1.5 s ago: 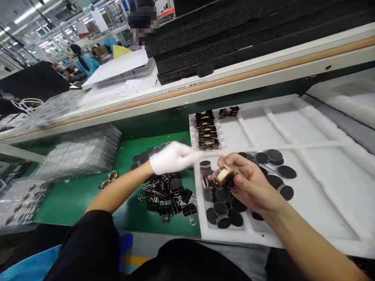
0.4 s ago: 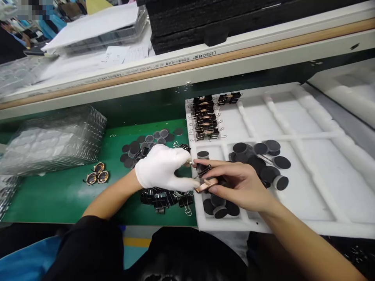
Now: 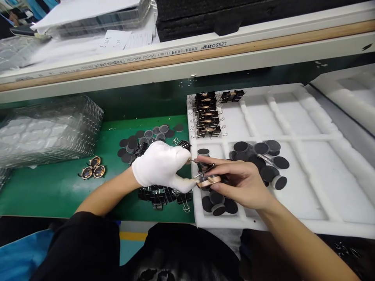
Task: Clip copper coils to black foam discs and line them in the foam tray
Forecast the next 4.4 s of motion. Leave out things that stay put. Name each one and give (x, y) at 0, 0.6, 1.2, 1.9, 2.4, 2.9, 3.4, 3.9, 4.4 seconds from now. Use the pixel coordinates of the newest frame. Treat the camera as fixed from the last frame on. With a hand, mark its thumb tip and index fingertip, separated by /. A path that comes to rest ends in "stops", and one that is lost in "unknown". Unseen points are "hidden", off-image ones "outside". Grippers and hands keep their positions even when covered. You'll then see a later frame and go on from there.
copper coil with black foam disc: (209, 181) (220, 163) (222, 160) (222, 162) (227, 153) (240, 151) (261, 108) (315, 123) (278, 102)
black binder clip: (203, 168) (201, 156) (203, 164) (207, 164) (209, 151) (218, 150) (238, 108) (245, 104) (253, 100)
left hand: (193, 178)/(180, 164) (191, 166)/(173, 164) (196, 176)/(173, 167) (201, 178)/(184, 162) (215, 148)/(202, 159) (229, 153)/(212, 167) (246, 112)/(227, 118) (281, 126)/(354, 114) (272, 109)/(269, 102)
right hand: (208, 185)/(205, 175) (220, 166)/(217, 160) (226, 159)/(218, 157) (224, 162)/(217, 161) (226, 167)/(249, 116) (237, 152)/(236, 143) (265, 131)/(290, 112) (293, 119)/(290, 127) (273, 128)/(264, 123)

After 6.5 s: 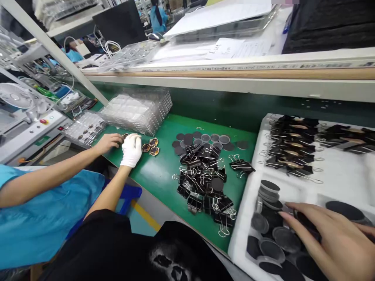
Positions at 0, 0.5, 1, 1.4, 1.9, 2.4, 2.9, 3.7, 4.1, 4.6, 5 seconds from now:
copper coil ring: (146, 148) (146, 148) (156, 159) hidden (314, 205) (300, 193) (309, 206) (304, 208) (310, 208) (310, 213) (323, 202)
black foam disc: hidden hidden (313, 214) (317, 209) (311, 199) (303, 189) (314, 204) (292, 210) (296, 211) (306, 216) (325, 205)
black binder clip: hidden hidden hidden hidden hidden hidden hidden (251, 169) (294, 186) (290, 188) (271, 172)
right hand: (291, 223)/(279, 211) (292, 208)/(296, 200) (300, 209)/(306, 200) (313, 204)/(295, 188) (318, 205)/(329, 202) (307, 211)/(320, 203) (315, 203)/(311, 195) (288, 210)/(289, 203) (292, 211)/(297, 200) (293, 216)/(304, 207) (319, 203)/(316, 195)

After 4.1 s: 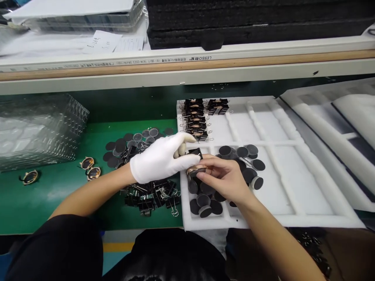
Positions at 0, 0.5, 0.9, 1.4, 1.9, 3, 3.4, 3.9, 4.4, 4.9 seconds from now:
copper coil ring: (197, 169) (200, 172) (209, 159) (202, 175) (208, 171) (216, 156) (200, 175) (201, 183) (218, 167) (215, 177)
black foam disc: (198, 173) (201, 174) (207, 160) (199, 177) (203, 173) (213, 157) (195, 176) (194, 185) (211, 169) (210, 178)
black binder clip: (195, 155) (194, 158) (181, 151) (194, 167) (191, 165) (210, 169) (198, 187) (206, 184) (214, 181) (221, 178)
black binder clip: hidden hidden hidden hidden hidden hidden (164, 142) (189, 172) (188, 160) (197, 181)
left hand: (195, 160)/(193, 146) (188, 171)/(175, 170) (177, 165)/(167, 166) (189, 186)/(169, 176) (184, 176)/(163, 175) (166, 145)/(160, 139) (163, 139)/(155, 146) (182, 184)/(161, 174) (180, 168)/(158, 170) (191, 193)/(166, 191)
right hand: (197, 174)/(196, 165) (197, 178)/(196, 170) (205, 161)/(203, 156) (198, 180)/(197, 175) (203, 173)/(203, 167) (209, 152)/(205, 158) (192, 176)/(186, 177) (190, 187)/(187, 186) (207, 168)/(203, 169) (206, 182)/(201, 178)

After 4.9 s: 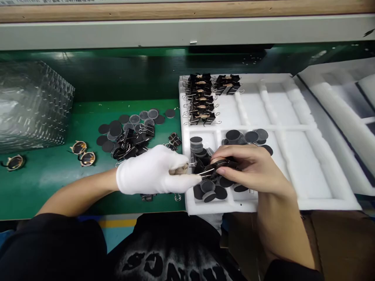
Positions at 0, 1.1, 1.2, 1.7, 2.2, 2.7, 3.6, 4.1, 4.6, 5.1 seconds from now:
copper coil ring: (219, 162) hidden hidden (228, 94) stops
black binder clip: (232, 164) (235, 91) (234, 91) (234, 95) stops
black binder clip: (204, 167) hidden hidden (220, 96) stops
copper coil with black foam disc: hidden hidden hidden hidden hidden hidden hidden (149, 143) (191, 129) (221, 124)
black binder clip: hidden hidden hidden hidden hidden hidden hidden (141, 150) (181, 131) (208, 128)
left hand: (198, 181)/(170, 178) (231, 93)/(219, 91) (227, 95)/(217, 90) (194, 121)/(185, 115) (131, 157)/(136, 148) (130, 140)/(136, 140) (113, 129)/(118, 124) (116, 131)/(120, 126) (144, 137)/(147, 134) (176, 124)/(175, 119)
right hand: (214, 169)/(211, 164) (214, 145)/(205, 137) (213, 145)/(205, 139) (204, 155)/(198, 151) (201, 158)/(195, 152) (147, 153)/(149, 157) (143, 161)/(141, 153) (153, 148)/(145, 141) (187, 140)/(187, 117) (209, 126)/(209, 113)

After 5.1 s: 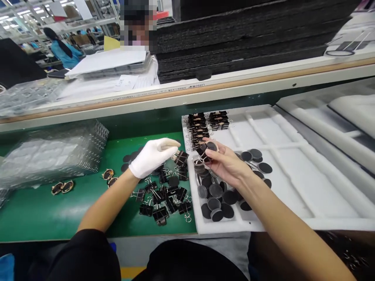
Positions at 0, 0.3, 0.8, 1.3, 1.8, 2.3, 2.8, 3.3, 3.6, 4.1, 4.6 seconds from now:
copper coil with black foam disc: (212, 148) (205, 151) (196, 167) (199, 179) (205, 156) (206, 158) (204, 156) (205, 153) (211, 157) (236, 153) (225, 125)
black binder clip: (203, 151) (200, 162) hidden hidden hidden (217, 153) (213, 156) (216, 156) (224, 159) (247, 153) (233, 126)
black binder clip: (182, 158) (182, 158) (191, 159) (191, 172) (187, 162) (193, 163) (194, 163) (198, 160) (201, 158) (225, 153) (221, 143)
left hand: (180, 150)/(180, 147) (177, 150)/(175, 145) (182, 169)/(176, 163) (189, 187)/(164, 178) (182, 165)/(164, 174) (187, 163)/(172, 181) (189, 163)/(173, 182) (192, 167)/(186, 167) (198, 164)/(191, 156) (232, 151)/(215, 161) (228, 128)/(217, 127)
right hand: (202, 150)/(203, 141) (199, 157)/(196, 158) (192, 171)/(185, 166) (194, 183)/(187, 178) (207, 160)/(197, 154) (210, 158)/(202, 152) (207, 160)/(196, 156) (210, 157)/(201, 153) (215, 162)/(213, 141) (237, 154)/(234, 149) (254, 144)/(247, 137)

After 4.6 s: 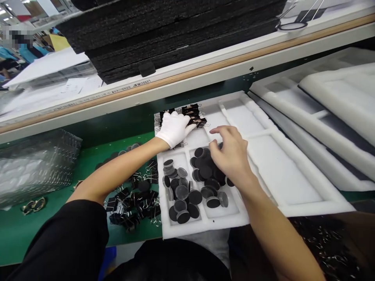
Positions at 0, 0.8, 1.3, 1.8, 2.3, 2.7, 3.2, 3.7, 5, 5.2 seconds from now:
black binder clip: (183, 144) (185, 131) stops
copper coil ring: (84, 196) (84, 196) (84, 196) (87, 197) (129, 181) (149, 170) (159, 164) (153, 179) (150, 182) (151, 177)
black foam disc: hidden hidden (199, 157) (175, 166) (132, 180) (151, 170) (161, 165) (154, 180) (152, 184) (153, 178)
black binder clip: hidden hidden hidden hidden hidden hidden (150, 164) (149, 169) (148, 173) (146, 164)
left hand: (194, 125)/(186, 124) (113, 158)/(116, 150) (94, 203)/(78, 192) (96, 196)/(75, 186) (144, 185)/(126, 152) (144, 176)/(142, 157) (150, 166)/(142, 171) (150, 182)/(128, 183) (146, 185)/(126, 189) (147, 176)/(131, 187)
right hand: (216, 141)/(210, 133) (194, 162)/(194, 159) unknown

